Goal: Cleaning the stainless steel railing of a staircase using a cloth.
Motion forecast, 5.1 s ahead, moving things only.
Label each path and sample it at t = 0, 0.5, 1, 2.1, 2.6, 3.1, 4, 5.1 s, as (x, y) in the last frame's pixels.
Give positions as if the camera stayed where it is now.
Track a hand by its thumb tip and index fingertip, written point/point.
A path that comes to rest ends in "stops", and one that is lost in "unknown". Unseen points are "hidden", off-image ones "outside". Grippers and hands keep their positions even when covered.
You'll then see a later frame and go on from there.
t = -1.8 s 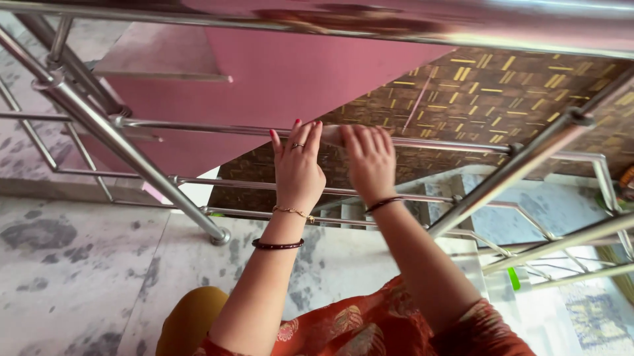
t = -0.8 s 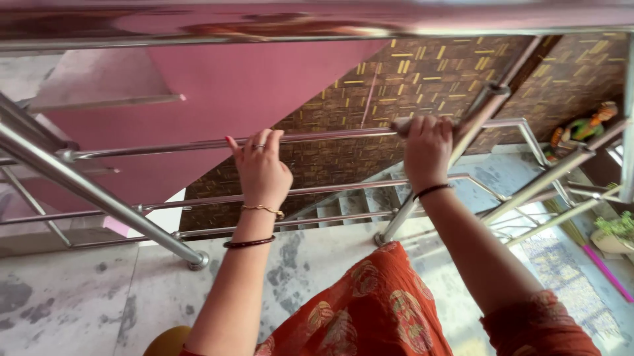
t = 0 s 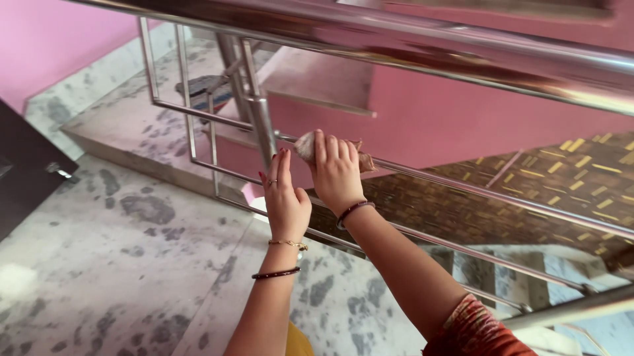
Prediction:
brown patterned cleaning cloth: (325, 150) (308, 144) (312, 138) (350, 190) (315, 204) (339, 203) (463, 243) hidden
left hand: (294, 188)/(286, 151) (289, 190)/(282, 158) (303, 195)/(291, 163) (284, 204)/(290, 196) (283, 201)/(288, 195) (289, 200)/(296, 195) (408, 244)/(422, 223) (429, 259)/(447, 236)
right hand: (310, 161)/(322, 129) (295, 131)/(294, 139) (312, 145)/(300, 121) (353, 200)/(352, 174) (305, 183)/(301, 183) (311, 199)/(309, 182) (447, 249)/(437, 223) (579, 289)/(591, 291)

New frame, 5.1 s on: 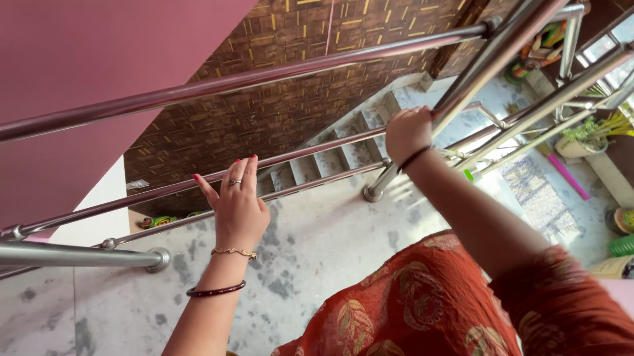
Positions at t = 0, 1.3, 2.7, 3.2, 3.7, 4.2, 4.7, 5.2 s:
brown patterned cleaning cloth: hidden (384, 142) (297, 189) (198, 209) (129, 213) (150, 222) (159, 214) (265, 186)
left hand: (253, 194)/(253, 158) (282, 217)/(286, 178) (223, 239)/(215, 231) (175, 245)/(167, 243) (155, 243)/(120, 240) (163, 243)/(136, 236) (173, 230)/(136, 215) (222, 216)/(197, 191)
right hand: (398, 126)/(407, 120) (375, 157)/(372, 142) (291, 194)/(285, 183) (194, 214)/(179, 197) (121, 220)/(129, 202) (138, 235)/(134, 224) (157, 235)/(136, 217) (263, 197)/(246, 187)

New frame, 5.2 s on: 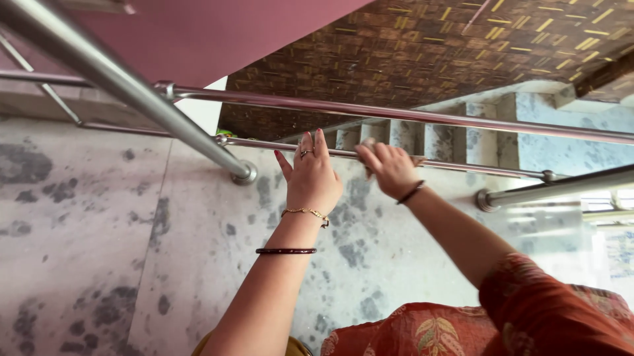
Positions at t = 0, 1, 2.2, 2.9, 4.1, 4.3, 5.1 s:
brown patterned cleaning cloth: (381, 153) (479, 196) outside outside outside outside outside
left hand: (330, 170)/(315, 130) (368, 186)/(363, 141) unknown
right hand: (371, 165)/(360, 146) (471, 195)/(487, 185) unknown

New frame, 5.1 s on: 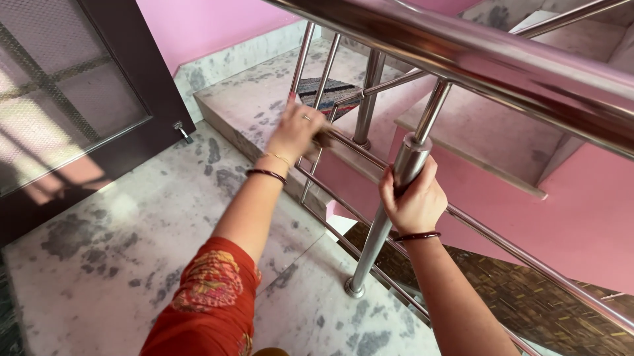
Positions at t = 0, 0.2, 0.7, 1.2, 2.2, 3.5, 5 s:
brown patterned cleaning cloth: (317, 136) (308, 126) (298, 139) (321, 129) (364, 228) (306, 173) (304, 192)
left hand: (311, 133)/(321, 116) (300, 117)/(307, 109) (289, 139)/(283, 133) (292, 112)/(306, 110) (372, 224)/(373, 225) (299, 177)/(305, 167) (304, 205)/(308, 191)
right hand: (385, 170)/(418, 153) (386, 170)/(421, 153) (384, 169)/(417, 151) (385, 168)/(419, 149) (382, 267)/(387, 253) (359, 240)/(368, 232) (348, 286)/(348, 264)

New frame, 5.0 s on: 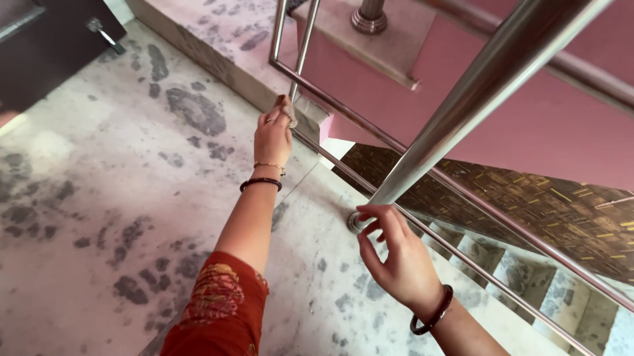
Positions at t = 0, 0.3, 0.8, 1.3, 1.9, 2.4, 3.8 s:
brown patterned cleaning cloth: (284, 111) (300, 124) (359, 183) (356, 208) (358, 181) (271, 151) (332, 193)
left hand: (287, 129)/(290, 108) (300, 142)/(301, 121) (356, 175)/(365, 173) (376, 196)/(379, 195) (357, 190)/(371, 182) (256, 125)/(256, 117) (342, 173)/(339, 160)
right hand: (361, 237)/(360, 208) (353, 255)/(350, 230) (357, 261)/(347, 241) (355, 261)/(346, 241) (374, 255)/(365, 235) (373, 259)/(366, 239) (354, 214)/(350, 195)

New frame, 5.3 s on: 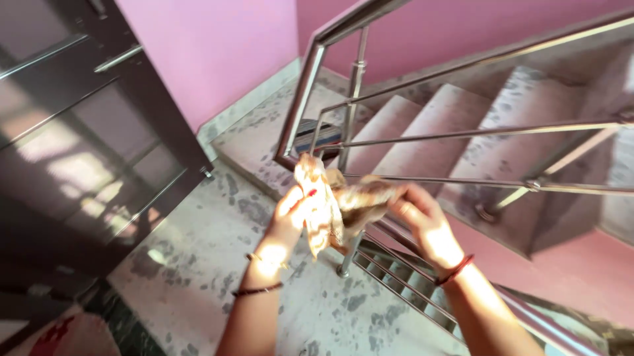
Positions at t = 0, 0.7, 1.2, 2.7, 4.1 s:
brown patterned cleaning cloth: (339, 203) (465, 108) (624, 15) (533, 37) (367, 92)
left hand: (314, 197)/(318, 184) (409, 92)/(400, 58) (615, 21)/(624, 26) (493, 27)/(500, 24) (330, 73)/(336, 75)
right hand: (394, 203)/(389, 199) (542, 95)/(556, 77) (616, 37)/outside (498, 51)/(511, 26) (361, 102)/(357, 89)

